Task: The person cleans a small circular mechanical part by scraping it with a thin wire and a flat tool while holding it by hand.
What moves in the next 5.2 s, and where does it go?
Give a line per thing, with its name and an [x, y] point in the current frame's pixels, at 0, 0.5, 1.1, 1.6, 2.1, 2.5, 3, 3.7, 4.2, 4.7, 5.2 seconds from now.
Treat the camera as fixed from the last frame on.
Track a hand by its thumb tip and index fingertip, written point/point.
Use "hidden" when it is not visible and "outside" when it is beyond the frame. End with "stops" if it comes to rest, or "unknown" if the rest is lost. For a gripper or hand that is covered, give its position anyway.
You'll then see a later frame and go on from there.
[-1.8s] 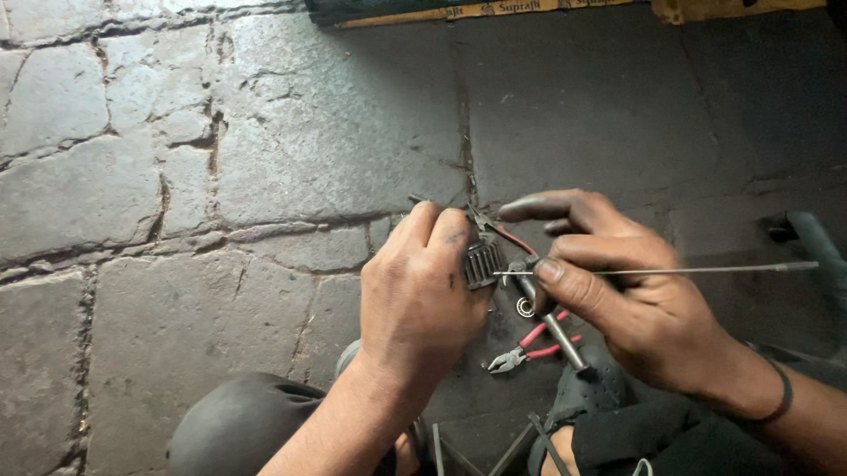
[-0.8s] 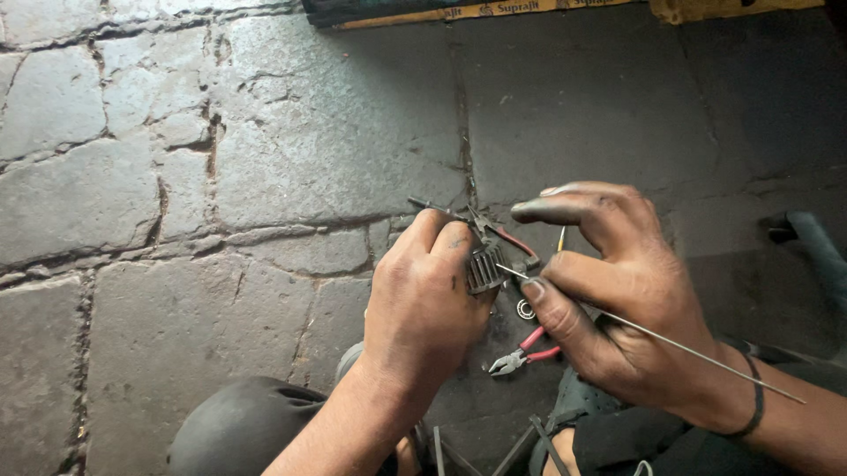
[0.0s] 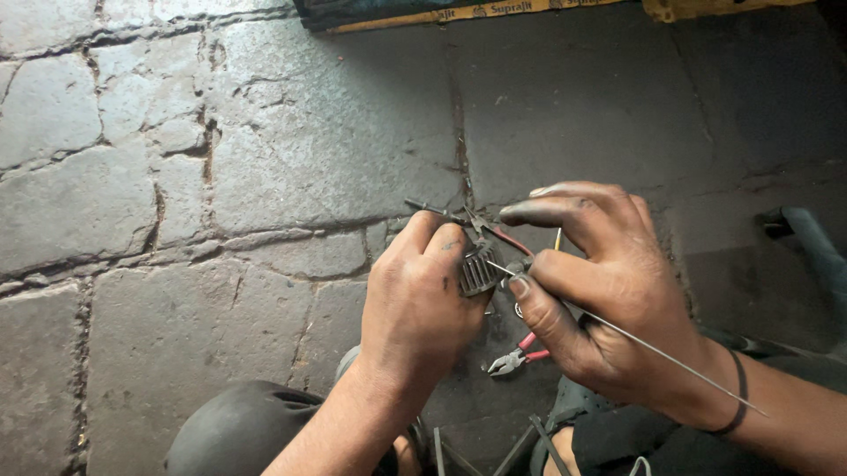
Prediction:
long thin metal wire: [627, 336] [659, 326] [657, 345] [662, 347] [640, 344] [673, 353] [638, 332] [658, 304] [648, 337] [670, 323] [649, 280]
left hand: [483, 269]/[464, 246] [485, 270]/[468, 252] [494, 273]/[480, 244] [500, 275]/[482, 248] [497, 271]/[480, 243] [500, 271]/[492, 245] [502, 276]/[487, 248] [503, 282]/[496, 254] [499, 269]/[485, 240] [484, 266]/[464, 242] [464, 263]/[456, 243]
right hand: [516, 292]/[538, 297] [530, 282]/[547, 289] [522, 301]/[544, 306] [530, 299]/[549, 308] [524, 288]/[546, 297] [535, 300]/[554, 310] [523, 285]/[546, 289] [534, 273]/[543, 290] [514, 307]/[533, 306] [530, 300]/[547, 310] [529, 281]/[517, 294]

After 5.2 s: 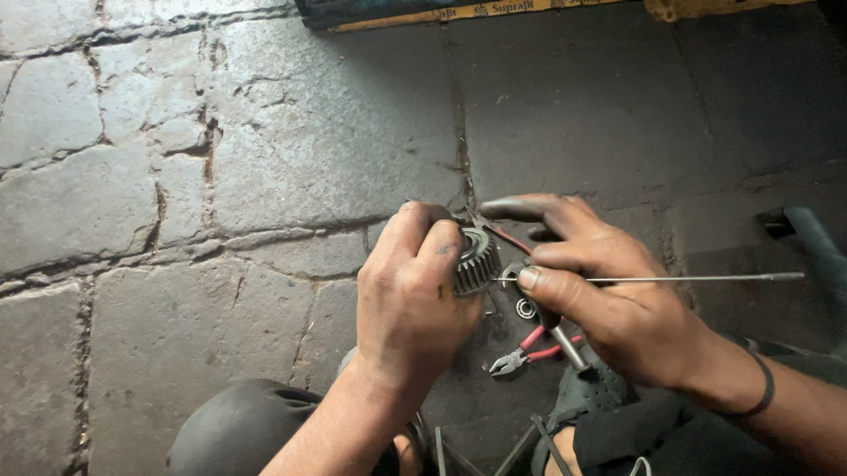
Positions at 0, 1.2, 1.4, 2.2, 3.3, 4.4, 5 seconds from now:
long thin metal wire: [651, 278] [644, 325] [634, 335] [640, 289] [640, 314] [614, 321] [618, 338]
right hand: [531, 279]/[519, 293] [518, 302]/[539, 314] [511, 304]/[537, 309] [522, 287]/[530, 303] [508, 293]/[525, 293] [502, 296]/[516, 293] [505, 306]/[528, 302]

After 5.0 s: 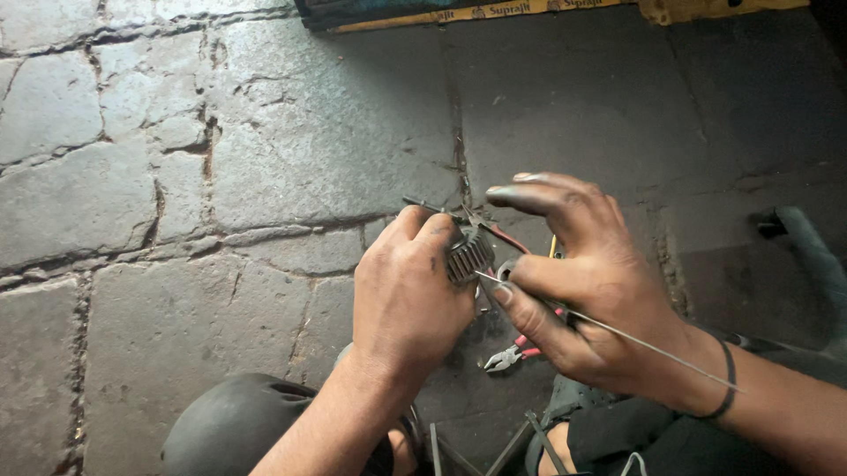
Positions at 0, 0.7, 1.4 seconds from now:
long thin metal wire: [609, 329] [602, 323] [590, 331]
right hand: [499, 299]/[522, 297] [495, 287]/[514, 286] [487, 290]/[508, 285]

